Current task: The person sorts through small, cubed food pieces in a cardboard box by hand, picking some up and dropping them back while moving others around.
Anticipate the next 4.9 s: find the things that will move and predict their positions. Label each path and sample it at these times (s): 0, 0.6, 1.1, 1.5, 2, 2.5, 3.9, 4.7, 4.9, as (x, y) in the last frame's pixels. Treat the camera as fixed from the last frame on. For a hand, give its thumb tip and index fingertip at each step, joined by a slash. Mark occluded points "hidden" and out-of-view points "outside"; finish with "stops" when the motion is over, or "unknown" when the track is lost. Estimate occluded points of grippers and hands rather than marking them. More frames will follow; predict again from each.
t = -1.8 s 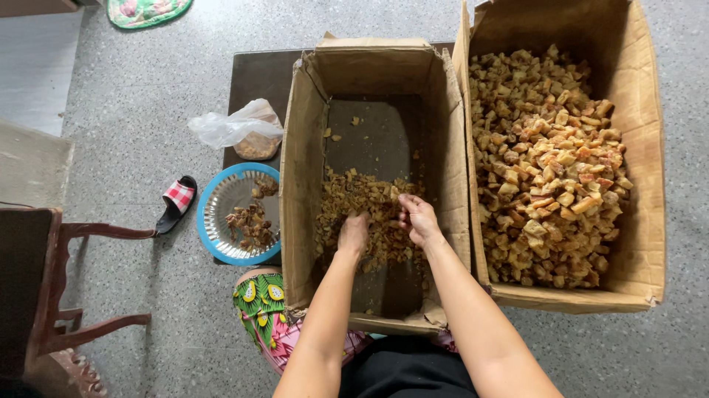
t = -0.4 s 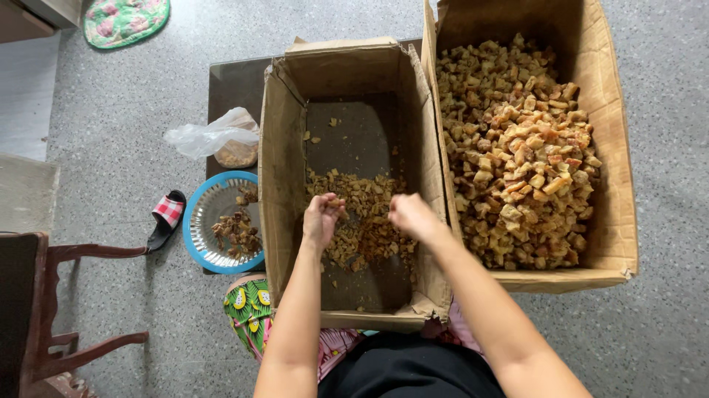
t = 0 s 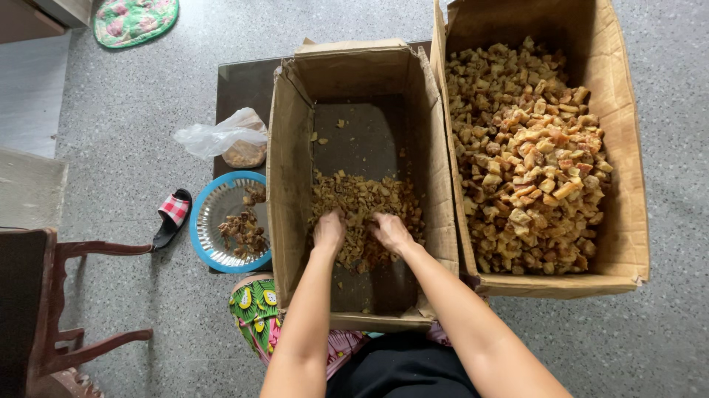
handful of golden food cubes: hidden hidden hidden (356, 208) (362, 208) (382, 219) hidden hidden hidden
left hand: (344, 217)/(342, 213) (340, 212)/(333, 200) (346, 218)/(349, 212) (345, 205)/(348, 199) (348, 200)/(352, 197) (377, 222)/(380, 208) (368, 193)/(368, 191) (332, 198)/(334, 190) (345, 201)/(338, 195)
right hand: (380, 226)/(376, 214) (412, 194)/(409, 189) (404, 226)/(399, 206) (375, 202)/(359, 194) (381, 196)/(365, 198) (382, 197)/(366, 203) (398, 197)/(395, 189) (391, 211)/(389, 204) (386, 223)/(386, 204)

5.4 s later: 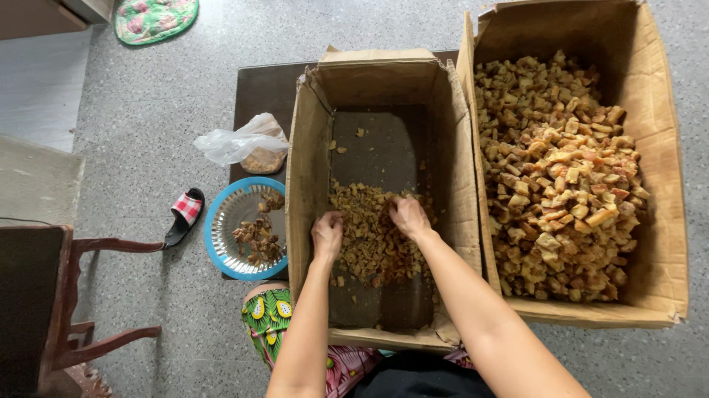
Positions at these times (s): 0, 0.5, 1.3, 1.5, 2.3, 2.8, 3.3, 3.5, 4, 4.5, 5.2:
handful of golden food cubes: hidden hidden (431, 223) (426, 223) (472, 186) (471, 191) (458, 196) (421, 212) hidden hidden hidden
left hand: (337, 219)/(338, 214) (364, 211)/(366, 211) (380, 245)/(383, 237) (369, 234)/(374, 228) (409, 263)/(417, 257) (422, 253)/(431, 239) (395, 229)/(405, 219) (409, 213)/(413, 201) (339, 211)/(344, 205) (348, 236)/(348, 231) (337, 191)/(334, 178)
right hand: (393, 210)/(392, 201) (401, 208)/(402, 206) (442, 201)/(428, 209) (435, 203)/(421, 205) (490, 158)/(471, 173) (494, 162)/(471, 168) (476, 169)/(457, 173) (436, 183)/(418, 190) (564, 119)/(556, 128) (417, 196)/(417, 186) (555, 121)/(563, 111)

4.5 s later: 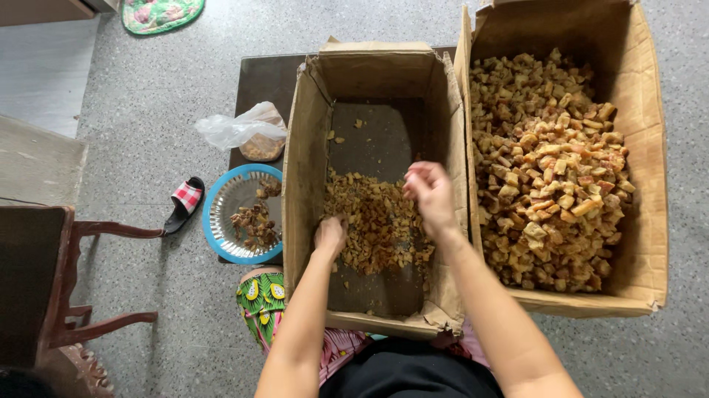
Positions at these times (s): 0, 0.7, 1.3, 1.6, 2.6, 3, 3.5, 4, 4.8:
few golden food cubes: hidden hidden (355, 208) (361, 204) (364, 206) (489, 136) hidden hidden hidden
left hand: (342, 220)/(343, 217) (334, 178)/(331, 165) (349, 190)/(359, 189) (347, 189)/(364, 188) (361, 185)/(375, 203) (349, 199)/(356, 189) (338, 212)/(345, 208) (324, 194)/(332, 181) (276, 204)/(270, 181)
right hand: (408, 178)/(408, 169) (538, 108)/(546, 99) (414, 174)/(410, 166) (384, 193)/(378, 185) (373, 199)/(368, 192) (486, 142)/(486, 134) (466, 165)/(460, 158) (462, 175)/(464, 164) (461, 190)/(468, 155)

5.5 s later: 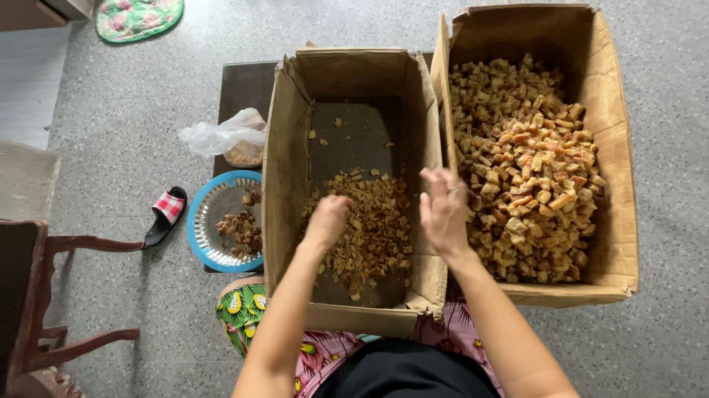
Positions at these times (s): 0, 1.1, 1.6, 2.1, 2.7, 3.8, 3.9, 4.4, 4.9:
handful of golden food cubes: hidden hidden hidden hidden hidden hidden (334, 206) (323, 211) (297, 204)
left hand: (341, 208)/(352, 205) (378, 204)/(381, 200) (372, 241)/(372, 237) (325, 197)/(325, 191) (326, 204)/(326, 200) (322, 197)/(335, 192) (321, 198)/(332, 195) (314, 200)/(321, 196) (288, 193)/(294, 188)
right hand: (423, 196)/(424, 172) (399, 191)/(389, 194) (406, 218)/(408, 211) (388, 195)/(383, 194) (364, 172)/(366, 166) (326, 199)/(314, 181) (344, 177)/(333, 166) (368, 169)/(370, 165) (351, 192)/(337, 190)

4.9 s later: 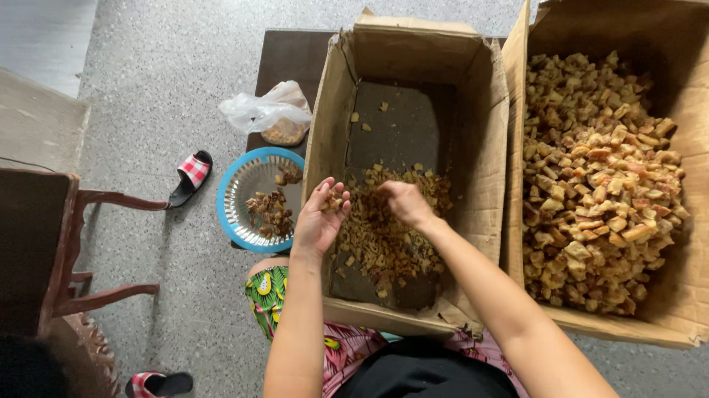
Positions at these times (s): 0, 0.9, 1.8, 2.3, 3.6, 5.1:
pile of small food bits: (391, 226) (400, 218) stops
handful of golden food cubes: (332, 201) (336, 206) (344, 213) (336, 209) (345, 214) (348, 218)
left hand: (324, 189)/(330, 183) (328, 193)/(334, 184) (338, 197)/(342, 191) (325, 191)/(335, 196) (338, 197)/(343, 197) (343, 199)/(349, 199)
right hand: (390, 192)/(375, 188) (352, 245)/(347, 237) (362, 227)/(361, 236) (373, 227)/(363, 223) (389, 277)/(383, 267) (392, 286)/(383, 283)

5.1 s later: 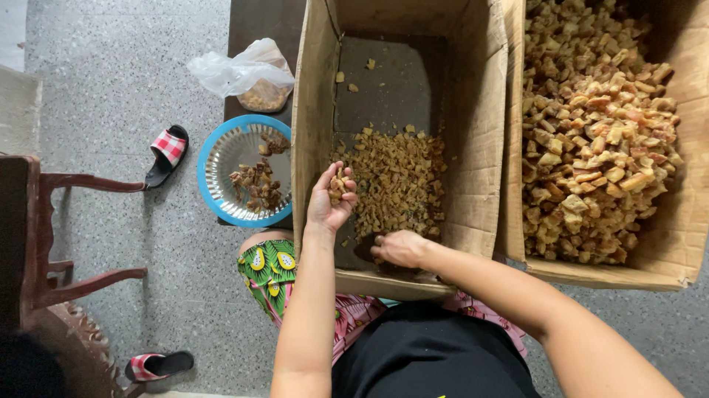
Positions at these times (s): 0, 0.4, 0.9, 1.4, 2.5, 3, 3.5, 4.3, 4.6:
handful of golden food cubes: (338, 186) (336, 187) (330, 183) (331, 183) (333, 184) (409, 198) (656, 85) hidden hidden
left hand: (331, 167)/(338, 166) (332, 167)/(338, 166) (321, 164)/(326, 161) (323, 163)/(328, 160) (325, 166)/(330, 162) (426, 189)/(424, 181) (403, 234)/(404, 229) (348, 197)/(360, 194) (360, 264)/(370, 262)
right hand: (387, 253)/(377, 250) (384, 247)/(379, 240) (396, 193)/(387, 188) (411, 164)/(405, 160) (391, 181)/(383, 168) (413, 163)/(395, 168) (693, 40)/outside (429, 250)/(424, 244) (400, 192)/(393, 183)

